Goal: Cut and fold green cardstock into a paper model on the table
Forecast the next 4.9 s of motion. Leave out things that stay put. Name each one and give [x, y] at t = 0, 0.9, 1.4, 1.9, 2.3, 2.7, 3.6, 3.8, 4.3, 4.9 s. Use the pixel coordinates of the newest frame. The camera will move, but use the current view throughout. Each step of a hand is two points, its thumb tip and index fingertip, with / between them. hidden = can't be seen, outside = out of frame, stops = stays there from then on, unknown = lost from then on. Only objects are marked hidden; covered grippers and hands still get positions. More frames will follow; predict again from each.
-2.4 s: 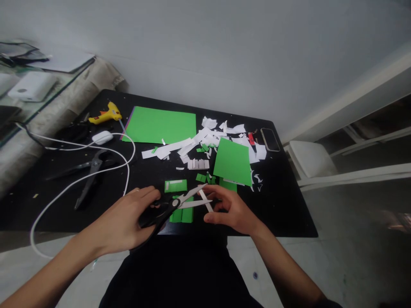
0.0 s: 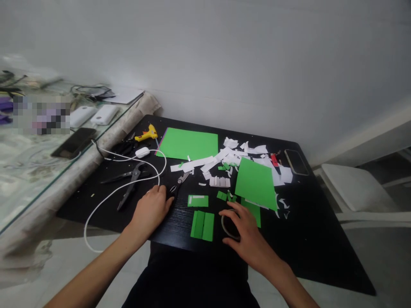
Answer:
folded green cardstock with tape strips: [198, 201] [197, 200] [200, 206] [198, 193] [202, 201] [206, 208] [207, 206] [210, 207] [211, 205] [210, 209]
small piece of white tape: hidden [186, 206] [179, 201] [175, 190] [184, 192] [186, 200] [181, 198] [186, 198] [197, 202] [198, 202]
left hand: [172, 195]/[167, 197] [188, 208]/[187, 217] [183, 207]/[181, 206] [193, 206]/[177, 194] [193, 206]/[186, 197] [196, 212]/[187, 205] [197, 209]/[186, 205] [197, 209]/[189, 204] [196, 206]/[199, 209] [196, 205]/[197, 211]
right hand: [228, 237]/[219, 216] [202, 203]/[197, 191] [205, 204]/[200, 202] [197, 197]/[204, 193] [200, 208]/[209, 197] [201, 212]/[204, 208] [201, 214]/[206, 201] [202, 211]/[205, 205] [203, 205]/[208, 200] [200, 208]/[205, 205]

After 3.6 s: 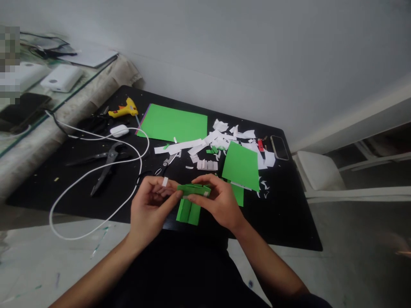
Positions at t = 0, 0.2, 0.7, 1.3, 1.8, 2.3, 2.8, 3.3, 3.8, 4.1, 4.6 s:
folded green cardstock with tape strips: [194, 189] [196, 190] [197, 187] [196, 192] [198, 192] [195, 193] [196, 203] [195, 205] [195, 198] stops
small piece of white tape: [165, 181] [171, 182] [183, 186] [184, 185] hidden hidden hidden hidden hidden hidden hidden
left hand: [182, 192]/[171, 188] [183, 192]/[174, 188] [182, 189]/[185, 192] [182, 188]/[183, 194] [188, 187]/[180, 198] [188, 190]/[185, 194] [191, 194]/[188, 198] [190, 192]/[191, 194] [189, 198]/[195, 194] stops
right hand: [187, 197]/[192, 184] [188, 194]/[191, 188] [189, 188]/[195, 183] [186, 191]/[191, 188] [186, 193]/[194, 189] [189, 194]/[195, 186] [192, 198]/[195, 193] [193, 197]/[196, 194] [197, 198]/[196, 197] stops

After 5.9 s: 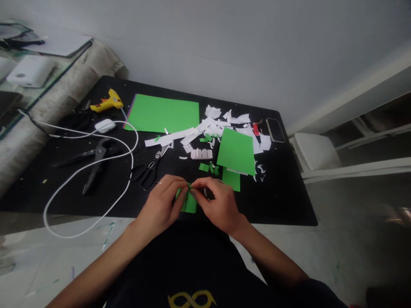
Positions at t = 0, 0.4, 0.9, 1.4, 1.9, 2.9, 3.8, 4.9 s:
folded green cardstock with tape strips: [191, 191] [192, 190] [193, 191] [192, 191] [202, 186] [198, 183] [196, 186] [196, 186]
left hand: [185, 189]/[190, 189] [186, 188]/[190, 187] [186, 187]/[189, 187] [185, 186]/[189, 187] [167, 168]/[166, 175] [191, 184]/[192, 184] stops
right hand: [194, 189]/[192, 188] [193, 188]/[193, 185] [193, 188]/[193, 186] [193, 188]/[192, 186] [202, 180]/[207, 173] [197, 186]/[200, 176] stops

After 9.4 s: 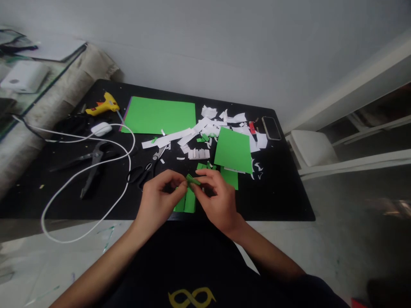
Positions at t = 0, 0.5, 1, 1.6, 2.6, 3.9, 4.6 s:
folded green cardstock with tape strips: [193, 182] [194, 183] [194, 182] [194, 181] [202, 174] [200, 174] [189, 174]
right hand: [192, 184]/[195, 173] [193, 183]/[198, 173] [193, 183]/[198, 174] [194, 182]/[198, 175] [205, 173]/[214, 164] [206, 176]/[203, 175] [196, 181]/[188, 181]

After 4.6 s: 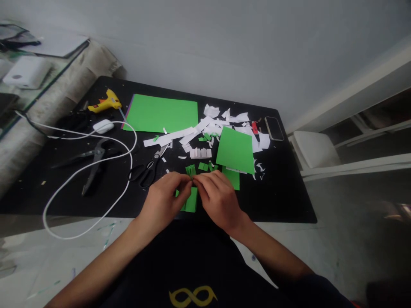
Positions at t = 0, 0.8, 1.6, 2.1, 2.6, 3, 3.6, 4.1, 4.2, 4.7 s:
folded green cardstock with tape strips: [191, 173] [188, 179] [189, 182] [189, 181] [188, 178] [180, 173] [188, 185] [180, 189] stops
left hand: [189, 184]/[191, 185] [189, 188]/[191, 190] [189, 189]/[190, 191] [190, 189]/[190, 192] [177, 183]/[175, 186] [166, 181]/[165, 181] [172, 181]/[172, 184] [170, 174]/[173, 170] [166, 172]/[171, 170] [174, 177]/[172, 179]
right hand: [197, 181]/[189, 180] [196, 182]/[191, 187] [196, 185]/[193, 189] [197, 185]/[194, 189] [225, 159]/[219, 160] [206, 161]/[201, 170] [192, 177]/[189, 194] [188, 194]/[189, 189] [186, 195]/[188, 189] [185, 196]/[188, 193]

